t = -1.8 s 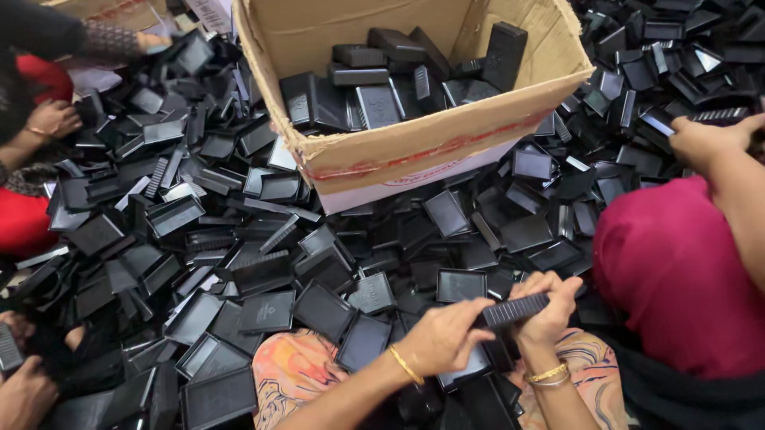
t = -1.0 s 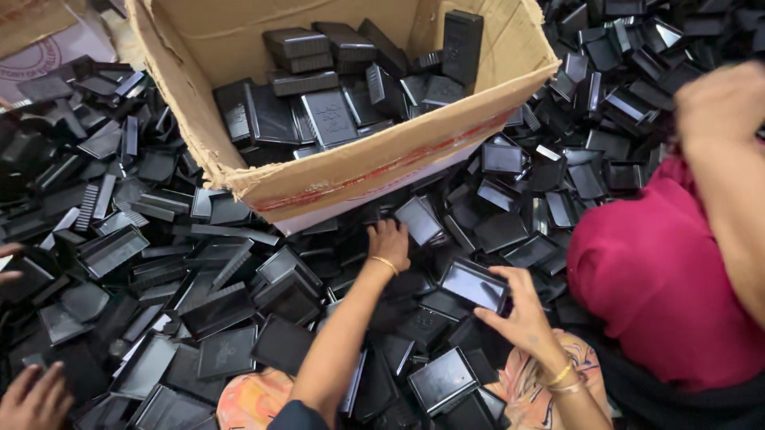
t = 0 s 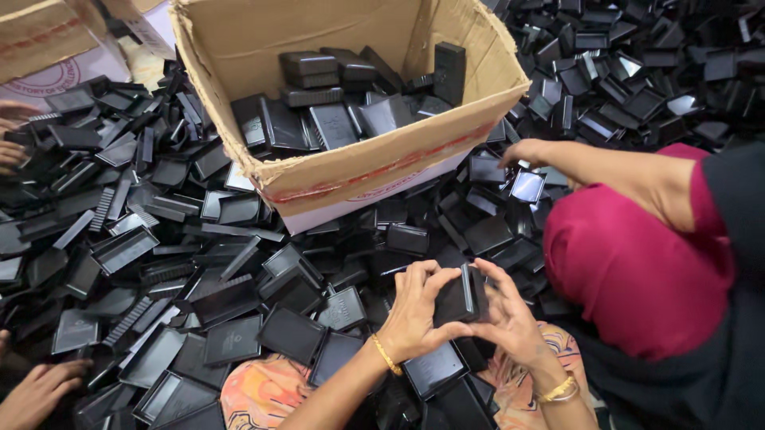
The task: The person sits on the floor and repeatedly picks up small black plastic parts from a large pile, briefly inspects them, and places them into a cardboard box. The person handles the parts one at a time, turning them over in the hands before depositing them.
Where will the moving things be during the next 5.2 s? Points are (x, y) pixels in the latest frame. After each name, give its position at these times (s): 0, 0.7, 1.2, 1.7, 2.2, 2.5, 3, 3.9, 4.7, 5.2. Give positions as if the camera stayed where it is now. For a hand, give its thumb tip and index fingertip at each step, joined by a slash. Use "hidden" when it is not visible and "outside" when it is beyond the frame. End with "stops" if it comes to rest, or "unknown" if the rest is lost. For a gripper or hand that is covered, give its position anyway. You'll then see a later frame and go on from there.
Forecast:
black plastic case: (464, 295) (464, 286) (405, 67) stops
black plastic case: (408, 239) (408, 239) (403, 245) (455, 287) (455, 298) (443, 283) (461, 304) (427, 98) stops
black plastic case: hidden hidden hidden hidden hidden (490, 298) (499, 296) (520, 307) (504, 315) (480, 314)
left hand: (472, 333)/(455, 266) (435, 299)/(441, 268) (410, 275)/(406, 259) (455, 308)/(449, 261) (461, 330)/(454, 273) (454, 323)/(444, 270) (463, 340)/(454, 278) (406, 224)/(410, 210) (427, 315)/(433, 292) (476, 317)/(465, 272)
right hand: (472, 333)/(480, 262) (475, 296)/(480, 270) (452, 312)/(459, 289) (467, 300)/(479, 254) (468, 313)/(477, 259) (486, 313)/(495, 259) (480, 316)/(491, 264) (554, 279)/(523, 266) (523, 300)/(511, 280) (505, 299)/(482, 274)

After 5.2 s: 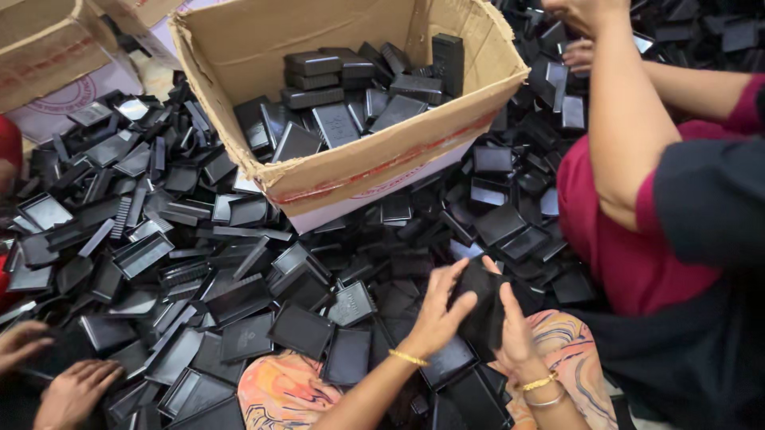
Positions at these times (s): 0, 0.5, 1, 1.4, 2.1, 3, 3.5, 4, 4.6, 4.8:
black plastic case: (480, 299) (471, 299) (473, 289) (418, 74) stops
black plastic case: hidden hidden hidden (438, 368) (486, 332) (409, 323) (458, 331) (460, 322) (279, 87) (279, 87)
left hand: (477, 302)/(465, 259) (479, 330)/(464, 278) (446, 308)/(448, 278) (423, 222)/(417, 211) (416, 280)/(409, 254) (407, 323)/(422, 287) (454, 366)/(456, 303) (440, 337)/(444, 303) (435, 280)/(438, 267) (418, 284)/(421, 264)
right hand: (506, 284)/(483, 261) (487, 303)/(492, 258) (491, 288)/(493, 265) (472, 388)/(440, 344) (494, 347)/(500, 297) (432, 346)/(433, 304) (450, 358)/(478, 287) (467, 329)/(469, 300) (447, 356)/(449, 315) (446, 341)/(456, 312)

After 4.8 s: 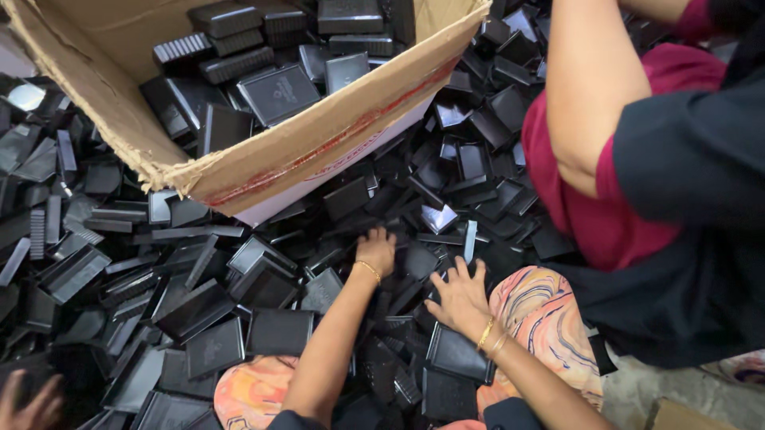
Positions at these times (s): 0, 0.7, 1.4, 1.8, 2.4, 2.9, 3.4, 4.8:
black plastic case: hidden (477, 271) (461, 274) (458, 274) (446, 283) (445, 281) (454, 277) (391, 249)
left hand: (393, 251)/(394, 230) (359, 235)/(352, 214) (408, 317)/(404, 302) (418, 301)/(412, 274) (440, 332)/(452, 287) (437, 330)/(448, 289) (434, 333)/(433, 279) (389, 247)/(395, 222)
right hand: (427, 305)/(434, 275) (488, 263)/(495, 239) (476, 272)/(479, 246) (475, 279)/(477, 247) (481, 320)/(481, 240) (477, 316)/(483, 237) (502, 274)/(488, 228) (441, 310)/(454, 298)

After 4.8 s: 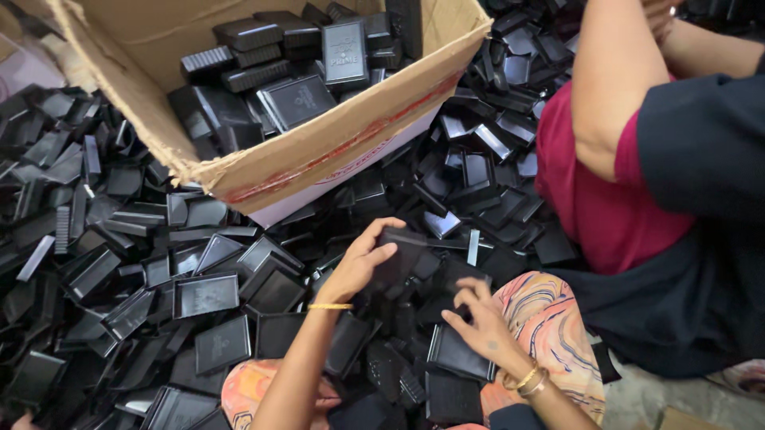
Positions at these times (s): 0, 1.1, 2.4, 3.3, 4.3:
black plastic case: (397, 256) (371, 271) (430, 253) (227, 88) (227, 88)
black plastic case: hidden hidden hidden (437, 246) (422, 270)
left hand: (396, 251)/(401, 227) (382, 298)/(356, 240) (382, 271)/(394, 236) (426, 243)/(428, 232) (402, 255)/(396, 247)
right hand: (445, 316)/(458, 303) (425, 263)/(434, 222) (440, 268)/(443, 234) (424, 324)/(402, 290) (449, 272)/(454, 226)

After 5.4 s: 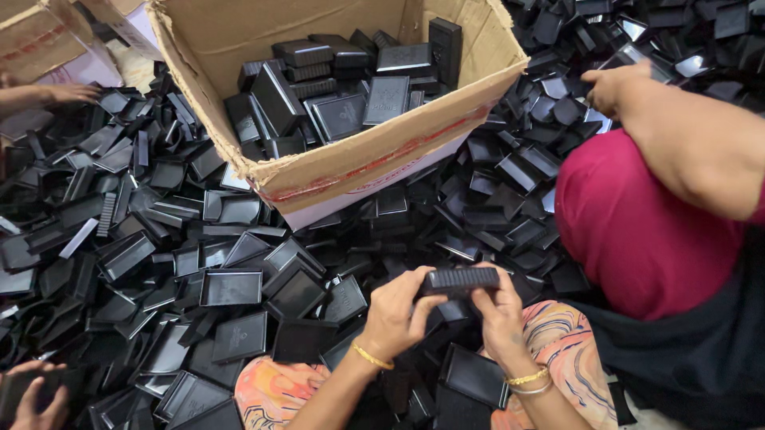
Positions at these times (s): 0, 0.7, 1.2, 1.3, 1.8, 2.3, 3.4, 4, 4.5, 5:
black plastic case: (460, 281) (387, 45) stops
black plastic case: hidden hidden (487, 346) (488, 342) (509, 302) (465, 299) (475, 322) (255, 84) stops
black plastic case: hidden hidden hidden hidden hidden hidden hidden hidden (452, 367) (472, 322)
left hand: (442, 298)/(432, 270) (423, 281)/(428, 274) (456, 301)/(462, 283) (456, 301)/(460, 284) (449, 276)/(444, 241) (473, 334)/(466, 285) (451, 347)/(451, 305) (386, 209)/(398, 197) (409, 293)/(436, 257) (412, 293)/(389, 283)
right hand: (470, 284)/(476, 258) (480, 323)/(467, 286) (490, 366)/(494, 330) (483, 365)/(492, 331) (499, 357)/(497, 313) (467, 335)/(478, 256) (487, 326)/(515, 306) (442, 350)/(447, 313) (447, 376)/(460, 351) (494, 318)/(484, 306)

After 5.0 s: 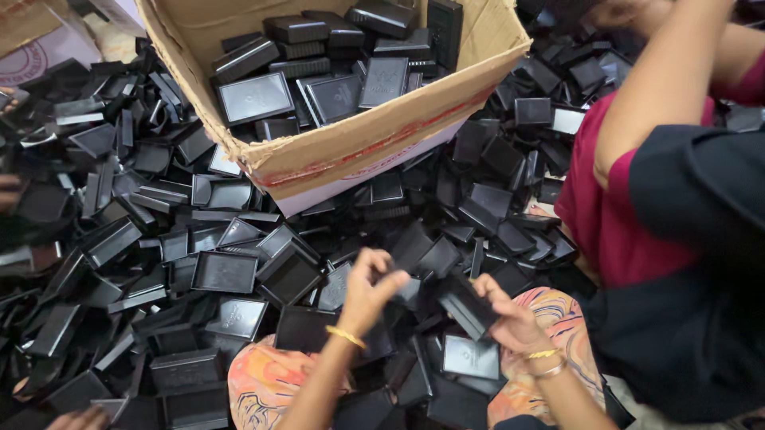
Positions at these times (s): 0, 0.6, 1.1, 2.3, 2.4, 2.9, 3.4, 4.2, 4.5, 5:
black plastic case: (466, 307) (476, 296) (464, 307) (472, 298) (466, 296) (474, 311) (249, 39) (211, 56) stops
ribbed black plastic case half: hidden hidden hidden hidden hidden hidden hidden (337, 267) (400, 278) (437, 291)
black plastic case half: hidden hidden hidden hidden hidden hidden hidden (440, 228) (430, 269) (423, 302)
left hand: (406, 278)/(383, 269) (476, 334)/(459, 281) (473, 350)/(456, 300) (474, 363)/(457, 286) (479, 360)/(454, 279) (449, 335)/(445, 302) (331, 154)/(305, 129) (359, 293)/(314, 245) (419, 306)/(380, 259) (442, 327)/(417, 277)
right hand: (488, 302)/(478, 291) (489, 317)/(505, 274) (494, 330)/(501, 290) (499, 312)/(497, 276) (494, 304)/(490, 272) (532, 284)/(491, 290) (437, 290)/(440, 272) (435, 266)/(431, 248) (424, 267)/(421, 253) (467, 309)/(451, 283)

